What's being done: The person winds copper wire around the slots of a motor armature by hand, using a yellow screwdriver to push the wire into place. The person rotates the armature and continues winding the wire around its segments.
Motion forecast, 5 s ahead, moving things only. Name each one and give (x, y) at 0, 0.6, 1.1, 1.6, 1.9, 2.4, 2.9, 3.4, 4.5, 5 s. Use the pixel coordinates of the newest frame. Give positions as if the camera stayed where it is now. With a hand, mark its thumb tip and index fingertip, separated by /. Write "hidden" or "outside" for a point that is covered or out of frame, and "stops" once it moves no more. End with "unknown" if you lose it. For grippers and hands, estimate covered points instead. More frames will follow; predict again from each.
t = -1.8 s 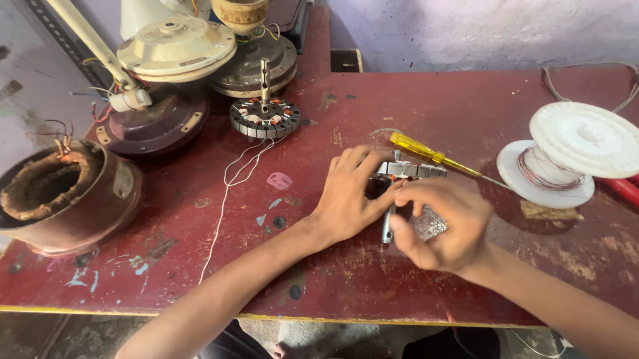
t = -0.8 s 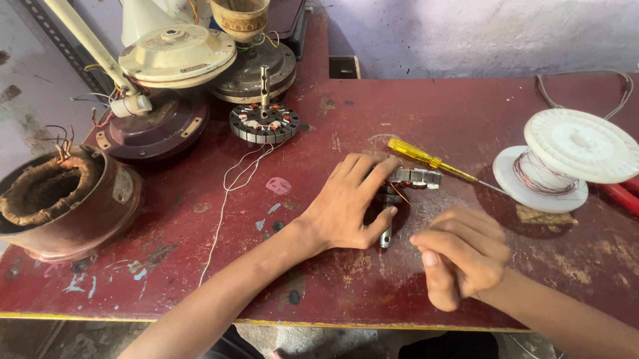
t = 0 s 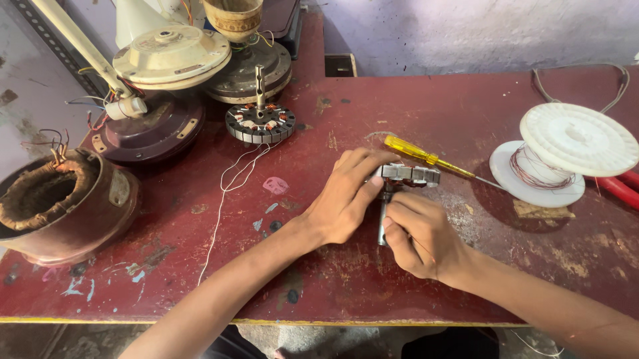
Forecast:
strand of copper wire: (386, 207) (378, 219) (388, 267) (397, 284) (413, 303) (450, 349) (450, 349) (450, 349) (450, 349) (443, 348)
left hand: (378, 181)/(393, 157) (377, 198)/(385, 162) (393, 191)/(387, 162) (379, 197)/(383, 164) (364, 208)/(383, 165) (368, 209)/(383, 144) (366, 208)/(385, 152) (363, 206)/(379, 158) (366, 207)/(380, 162) (366, 204)/(381, 157)
right hand: (387, 221)/(394, 229) (367, 228)/(382, 238) (362, 236)/(383, 250) (359, 247)/(383, 256) (387, 230)/(396, 210) (373, 195)/(392, 159) (380, 186)/(390, 159) (377, 188)/(392, 158) (389, 193)/(402, 167) (357, 274)/(356, 253)

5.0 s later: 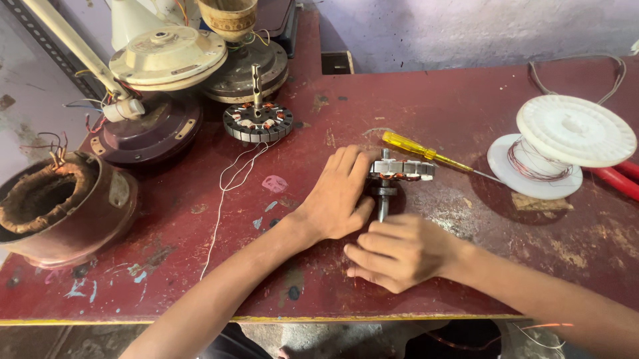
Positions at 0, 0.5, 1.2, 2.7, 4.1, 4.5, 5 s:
strand of copper wire: (444, 341) (404, 205) (451, 72) (413, 94) (404, 127) (419, 105) (416, 135)
left hand: (365, 201)/(379, 153) (365, 201)/(376, 155) (374, 198)/(380, 149) (380, 192)/(384, 150) (396, 192)/(385, 153) (394, 187)/(386, 152) (388, 184)/(378, 137)
right hand: (357, 270)/(357, 250) (427, 195)/(420, 192) (417, 59)/(412, 82) (384, 71)/(389, 75) (379, 126)/(378, 117) (391, 107)/(393, 100) (414, 126)/(400, 135)

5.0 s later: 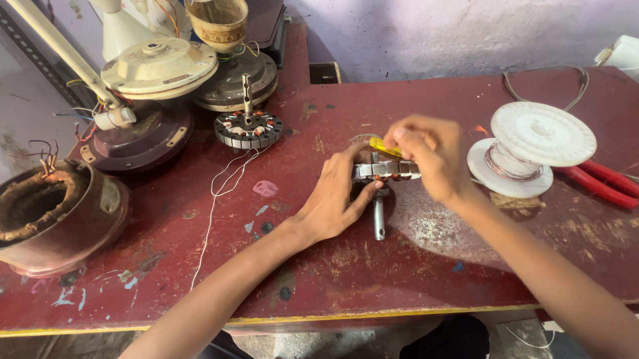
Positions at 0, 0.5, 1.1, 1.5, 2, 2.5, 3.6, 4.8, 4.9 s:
strand of copper wire: (399, 140) (433, 218) (459, 268) (451, 261) (416, 269) (400, 209) (442, 287) (447, 276) (433, 244)
left hand: (376, 188)/(366, 143) (377, 187)/(374, 153) (373, 188)/(363, 167) (372, 190)/(372, 159) (358, 196)/(371, 161) (369, 190)/(369, 160) (356, 204)/(366, 162) (357, 201)/(366, 161) (358, 199)/(366, 161)
right hand: (399, 131)/(386, 141) (395, 168)/(389, 165) (389, 223)/(390, 223) (386, 235)/(398, 237) (369, 248)/(386, 256) (371, 218)/(391, 229) (338, 260)/(368, 265) (367, 213)/(395, 224) (377, 198)/(404, 213)

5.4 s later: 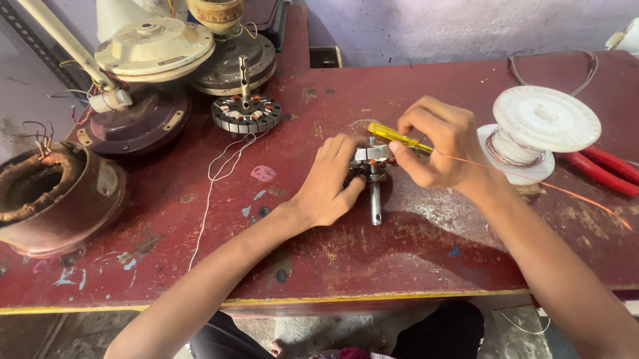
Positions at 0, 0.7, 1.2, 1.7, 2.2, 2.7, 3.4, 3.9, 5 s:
strand of copper wire: (479, 165) (483, 180) (488, 183) (481, 183) (481, 180) (484, 183) (492, 143) (497, 116) (486, 125)
left hand: (357, 185)/(364, 150) outside/(516, 357) outside (450, 341)/outside (417, 358)/(394, 357) (382, 201)/(372, 197) (371, 190)/(373, 164) (371, 192)/(364, 186) (374, 197)/(372, 177)
right hand: (398, 143)/(409, 137) (380, 157)/(389, 147) (378, 158)/(388, 150) (377, 158)/(387, 149) (375, 159)/(387, 149) (375, 159)/(386, 149) (413, 146)/(404, 129) (469, 83)/(425, 124) (392, 120)/(393, 113)

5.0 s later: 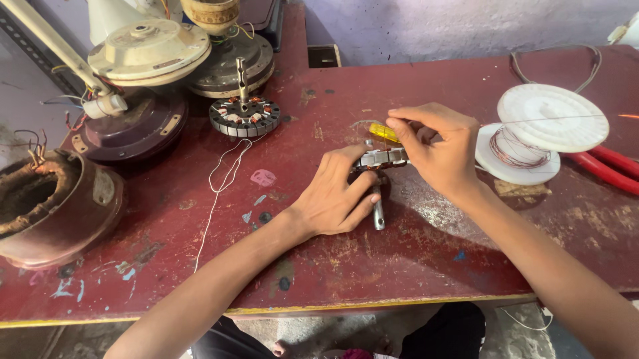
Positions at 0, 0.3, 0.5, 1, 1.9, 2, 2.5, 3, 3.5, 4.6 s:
strand of copper wire: (489, 124) (427, 118) (420, 115) (418, 103) (387, 134) (386, 131) (397, 115) (394, 115) (395, 117) (431, 108)
left hand: (376, 198)/(373, 178) (379, 190)/(379, 161) (380, 192)/(385, 150) (376, 183)/(383, 147) (383, 186)/(379, 144) (384, 186)/(377, 141) (378, 176)/(377, 143) (379, 178)/(375, 144) (380, 175)/(380, 147) (382, 174)/(383, 144)
right hand: (393, 120)/(395, 113) (394, 119)/(399, 114) (396, 117)/(403, 112) (398, 115)/(407, 111) (391, 139)/(382, 136) (389, 135)/(381, 133) (399, 117)/(394, 117) (389, 134)/(391, 129) (394, 120)/(396, 115) (410, 110)/(416, 103)

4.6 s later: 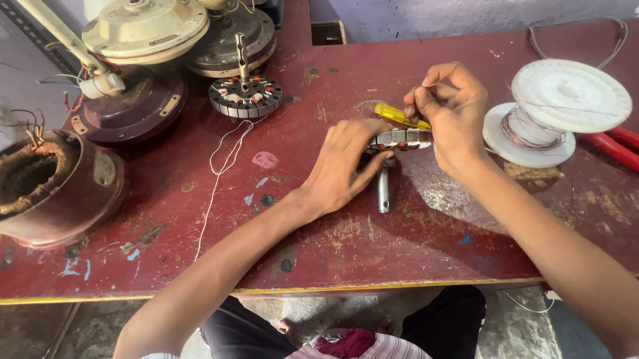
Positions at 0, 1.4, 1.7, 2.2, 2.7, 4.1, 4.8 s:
strand of copper wire: (439, 88) (425, 89) (439, 86) (420, 68) (390, 65) (441, 58) (538, 43)
left hand: (387, 157)/(388, 125) (392, 160)/(383, 130) (394, 161)/(382, 133) (396, 159)/(378, 137) (396, 159)/(371, 147) (397, 161)/(378, 149) (399, 162)/(386, 144)
right hand: (417, 90)/(424, 83) (401, 127)/(394, 129) (404, 106)/(394, 116) (417, 79)/(416, 106) (391, 78)/(391, 106) (436, 61)/(425, 90) (512, 45)/(517, 56)

